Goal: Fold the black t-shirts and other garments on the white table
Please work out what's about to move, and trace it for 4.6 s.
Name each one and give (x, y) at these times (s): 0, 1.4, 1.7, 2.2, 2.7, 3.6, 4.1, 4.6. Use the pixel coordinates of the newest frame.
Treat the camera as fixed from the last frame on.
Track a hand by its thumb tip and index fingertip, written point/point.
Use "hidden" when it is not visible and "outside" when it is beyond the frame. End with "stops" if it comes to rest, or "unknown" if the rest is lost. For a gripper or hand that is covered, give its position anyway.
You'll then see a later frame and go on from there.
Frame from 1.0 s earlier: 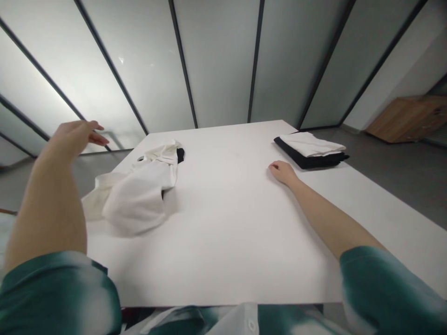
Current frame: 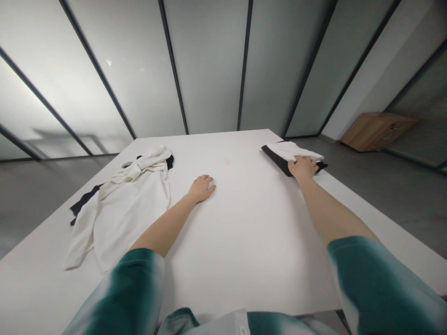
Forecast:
white shirt: (294, 151) (220, 181) (223, 186) (226, 183) (216, 183) (223, 176) (225, 178) (225, 182)
left hand: (214, 186)/(213, 180) (214, 174)/(212, 176) (222, 179)/(220, 183) (216, 179)/(215, 181) (175, 170)/(170, 163) (189, 168)/(189, 167) (204, 175)/(204, 176) (199, 169)/(201, 170)
right hand: (290, 162)/(293, 158) (228, 190)/(227, 177) (223, 189)/(229, 187) (231, 183)/(233, 186) (270, 162)/(273, 158) (256, 160)/(252, 167) (251, 170)/(251, 168) (255, 168)/(253, 168)

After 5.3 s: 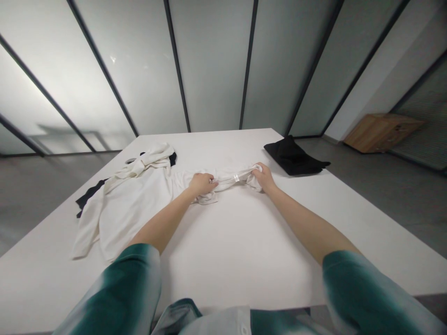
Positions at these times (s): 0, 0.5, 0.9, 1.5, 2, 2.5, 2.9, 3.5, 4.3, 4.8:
white shirt: (229, 181) (224, 175) (188, 157) hidden hidden (119, 198) stops
black t-shirt with pink print: (294, 155) (294, 155) (294, 155) (294, 155) (294, 155) (294, 155) (296, 155) (270, 161) (243, 172) (229, 172)
left hand: (218, 183)/(213, 182) (230, 181)/(223, 173) (150, 115)/(161, 113) unknown
right hand: (252, 170)/(254, 171) (231, 171)/(229, 171) (256, 165)/(255, 170) (248, 174)/(248, 179) (245, 176)/(246, 181) (249, 174)/(246, 174) (274, 158)/(283, 148) (246, 178)/(238, 177) (264, 166)/(264, 166) (246, 182)/(246, 177)

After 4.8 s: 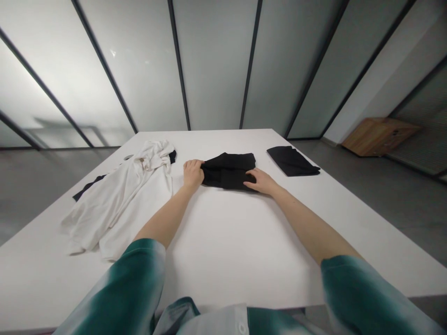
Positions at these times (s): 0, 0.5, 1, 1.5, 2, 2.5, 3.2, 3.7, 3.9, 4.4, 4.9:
black t-shirt with pink print: (229, 171) (225, 169) (225, 168) (227, 167) (227, 171) (241, 158) (229, 164) (227, 167) (228, 165) (232, 169) (231, 164)
left hand: (200, 171)/(206, 164) (222, 177)/(222, 176) (223, 175)/(227, 179) (227, 183)/(231, 173) (201, 167)/(199, 159) (228, 184)/(221, 163) (203, 156)/(203, 164) unknown
right hand: (245, 182)/(245, 177) (244, 170)/(242, 167) (231, 187)/(231, 175) (235, 188)/(228, 185) (254, 167)/(250, 168) unknown

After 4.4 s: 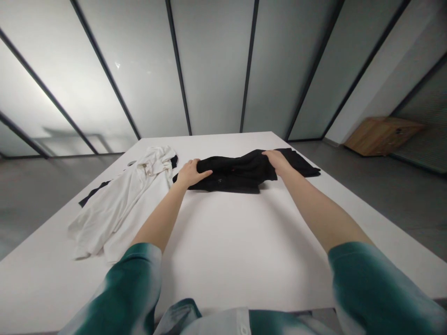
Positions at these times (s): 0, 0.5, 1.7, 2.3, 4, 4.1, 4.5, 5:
black t-shirt with pink print: (232, 172) (231, 168) (225, 164) (234, 167) (137, 168) (131, 175) (129, 185) (129, 185)
black garment with gray print: (300, 163) (300, 163) (300, 163) (300, 163) (300, 163) (300, 163) (291, 159) (235, 171)
left hand: (207, 172)/(200, 163) (183, 169)/(181, 164) (225, 171)/(213, 149) (199, 149)/(201, 153) (172, 166)/(166, 161) (175, 168)/(170, 161) (218, 183)/(216, 176) (229, 191)/(225, 174)
right hand: (260, 152)/(260, 153) (279, 152)/(279, 153) (226, 131)/(220, 140) (251, 137)/(248, 146) (258, 173)/(258, 179) (259, 172)/(258, 178) (281, 169)/(286, 164) (235, 180)/(234, 178)

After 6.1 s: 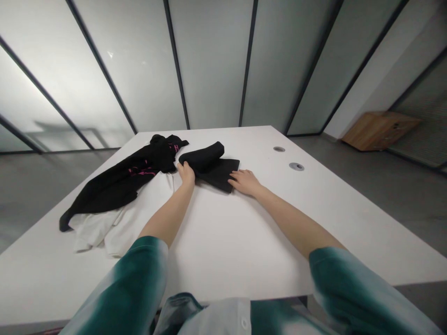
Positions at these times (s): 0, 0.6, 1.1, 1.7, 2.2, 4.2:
black garment with gray print: (211, 167) (219, 168) (216, 164) (216, 172) (227, 184) (237, 178)
left hand: (185, 162)/(185, 161) (224, 179)/(218, 175) (223, 176)/(226, 176) (174, 161)/(167, 156) (216, 178)/(215, 174) (203, 160)/(205, 166)
right hand: (229, 180)/(228, 177) (238, 174)/(237, 178) (248, 169)/(245, 173) (234, 179)/(235, 171) (244, 174)/(247, 169) (226, 186)/(225, 169)

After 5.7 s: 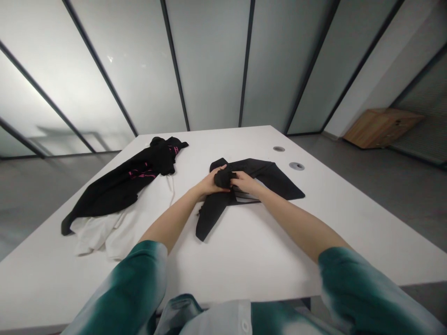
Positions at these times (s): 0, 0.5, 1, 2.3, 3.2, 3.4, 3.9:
black garment with gray print: (241, 182) hidden hidden (146, 167) stops
right hand: (228, 180)/(227, 182) (249, 165)/(249, 168) (243, 171)/(243, 172) (238, 180)/(239, 169) (234, 184)/(240, 172) stops

